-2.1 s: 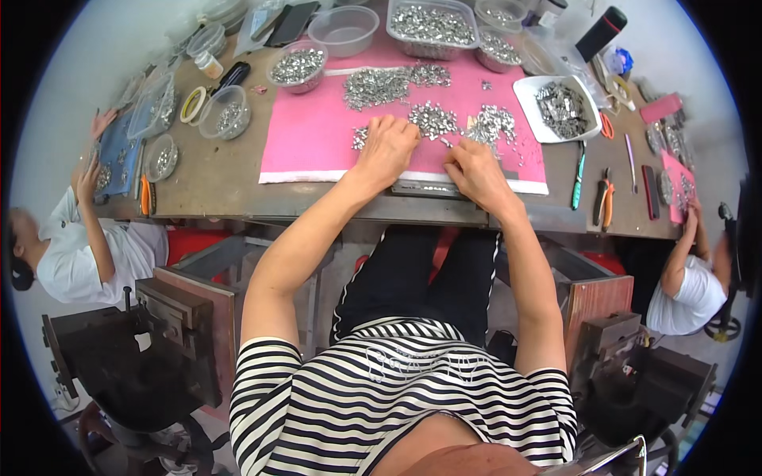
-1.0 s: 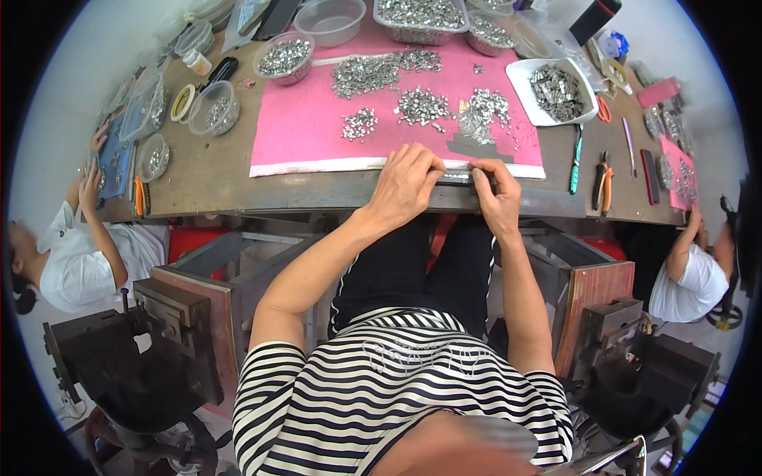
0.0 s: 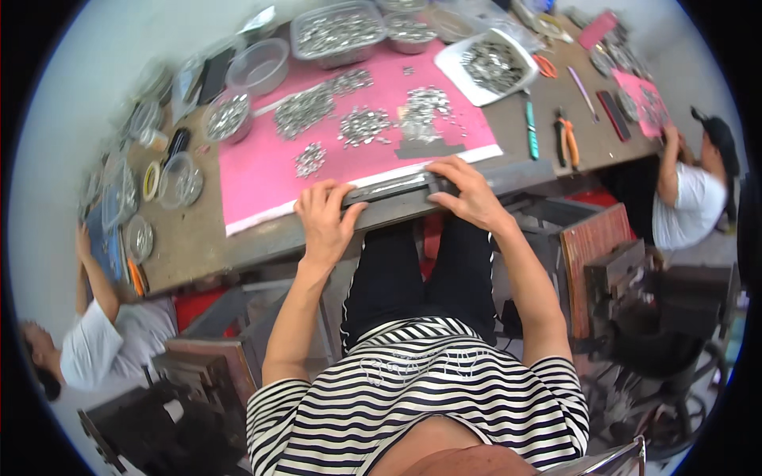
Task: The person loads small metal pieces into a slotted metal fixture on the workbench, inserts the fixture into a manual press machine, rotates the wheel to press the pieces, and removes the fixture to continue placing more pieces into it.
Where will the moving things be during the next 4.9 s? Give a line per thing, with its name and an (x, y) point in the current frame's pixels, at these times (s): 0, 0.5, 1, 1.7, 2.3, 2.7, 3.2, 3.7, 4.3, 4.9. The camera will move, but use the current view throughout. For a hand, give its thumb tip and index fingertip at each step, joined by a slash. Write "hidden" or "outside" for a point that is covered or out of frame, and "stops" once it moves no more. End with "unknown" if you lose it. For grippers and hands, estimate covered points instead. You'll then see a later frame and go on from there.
slotted dark metal fixture: (388, 190) (587, 256) (606, 274) (613, 280) (615, 278) (618, 277) (616, 277) stops
silver metal link strip: (392, 186) (590, 261) (605, 275) (612, 281) (614, 278) (622, 272) stops
left hand: (361, 206)/(347, 186) (577, 232)/(588, 212) (621, 250)/(630, 250) (596, 303)/(607, 282) (595, 301)/(610, 275) (607, 298)/(618, 283) (604, 301)/(622, 272) (608, 301)/(623, 273) (607, 300)/(623, 272) (605, 296)/(623, 266)
right hand: (432, 199)/(429, 166) (591, 302)/(609, 290) (586, 287)/(602, 303) (620, 425)/(621, 428) (677, 437)/(671, 440) unknown

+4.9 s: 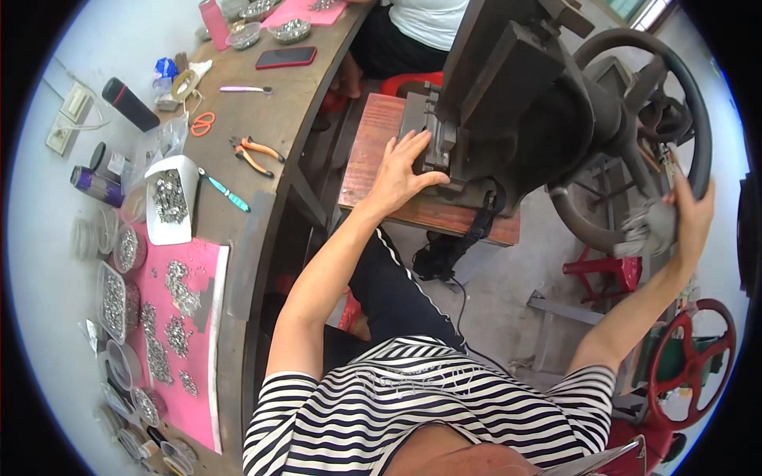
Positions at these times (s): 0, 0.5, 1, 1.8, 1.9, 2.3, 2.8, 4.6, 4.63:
slotted dark metal fixture: (431, 145) (435, 136) (438, 141) (391, 169) (363, 183) (268, 295) (233, 330) (226, 352) (226, 352)
silver metal link strip: (430, 137) (434, 141) (438, 139) (402, 166) (373, 179) (262, 297) (225, 335) hidden hidden
left hand: (444, 180)/(427, 136) (406, 109)/(416, 85) (431, 147)/(427, 119) (385, 178)/(378, 159) (356, 193)/(346, 177) (265, 314)/(247, 311) (233, 353)/(218, 351) (231, 352)/(207, 359) (231, 352)/(207, 359)
right hand: (677, 170)/(683, 173) (683, 177)/(692, 175) (696, 102)/(703, 92) (681, 133)/(685, 118) (526, 159)/(525, 140) (290, 279)/(270, 257) (240, 308)/(219, 305) outside outside

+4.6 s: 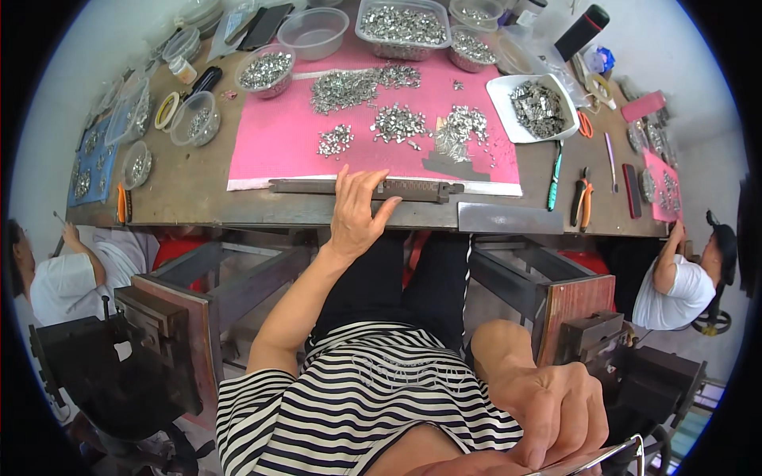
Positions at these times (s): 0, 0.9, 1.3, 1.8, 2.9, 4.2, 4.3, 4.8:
left hand: (396, 200)/(385, 171) (380, 204)/(372, 178) (388, 202)/(380, 176) (477, 147)/(476, 141) (420, 165)/(423, 162) (404, 183)/(407, 178) stops
right hand: outside/(555, 475) (439, 191)/(436, 181) (513, 137)/(511, 126) (484, 154)/(486, 151) (436, 192)/(435, 186) (463, 178)/(466, 175) (439, 184)/(442, 181) (432, 188)/(434, 184)

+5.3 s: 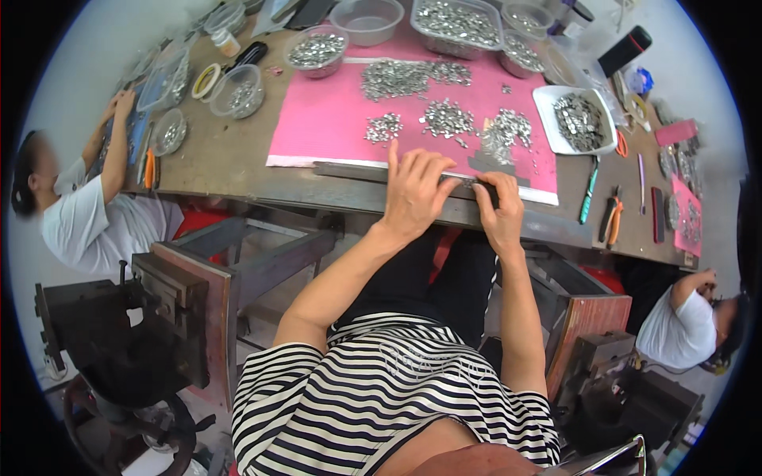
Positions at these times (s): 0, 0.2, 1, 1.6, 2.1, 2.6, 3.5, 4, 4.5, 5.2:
left hand: (450, 178)/(447, 161) (380, 143)/(380, 140) (386, 148)/(380, 143) (379, 148)/(375, 145) (382, 148)/(377, 146) (378, 147)/(375, 144) (433, 180)/(432, 175) (442, 179)/(437, 167) (438, 175)/(434, 160) (432, 171)/(434, 163)
right hand: (477, 186)/(483, 178) (478, 179)/(481, 173) (399, 132)/(401, 131) (443, 183)/(446, 178) (416, 145)/(416, 141) (395, 137)/(400, 132) (449, 182)/(453, 176) (465, 174)/(465, 168) (541, 145)/(540, 140) (526, 135)/(530, 132)

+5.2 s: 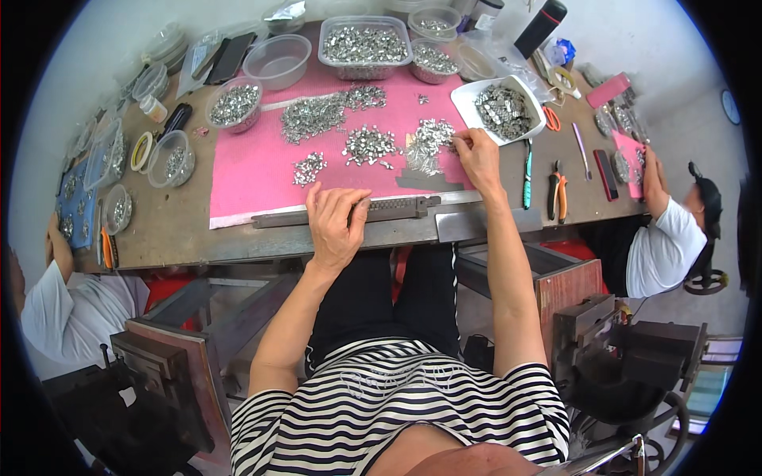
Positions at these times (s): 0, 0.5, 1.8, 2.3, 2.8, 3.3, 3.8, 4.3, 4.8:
right hand: (454, 140)/(457, 136) (461, 180)/(462, 177) (417, 202)/(420, 200) (419, 203)/(422, 199) (420, 201)/(421, 196) (374, 180)/(362, 164) (369, 199)/(346, 176) (379, 180)/(373, 174) (347, 162)/(349, 158)

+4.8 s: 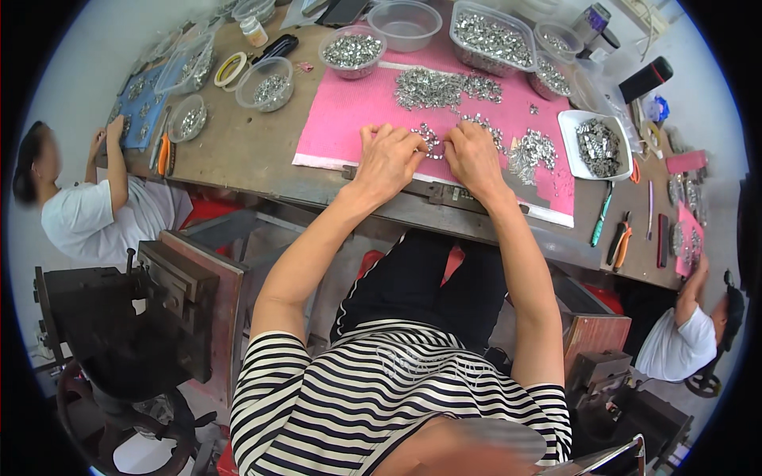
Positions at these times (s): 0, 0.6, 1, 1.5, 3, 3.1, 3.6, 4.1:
left hand: (421, 153)/(421, 149) (419, 154)/(418, 151) (420, 158)/(416, 155) (419, 161)/(418, 157) (415, 157)/(414, 154) (418, 157)/(415, 155) (422, 154)/(419, 153) (476, 198)/(475, 194)
right hand: (447, 143)/(451, 140) (480, 198)/(483, 193) (479, 200)/(481, 196) (446, 157)/(453, 154) (496, 200)/(499, 192) (503, 199)/(505, 193) (515, 198)/(517, 192) unknown

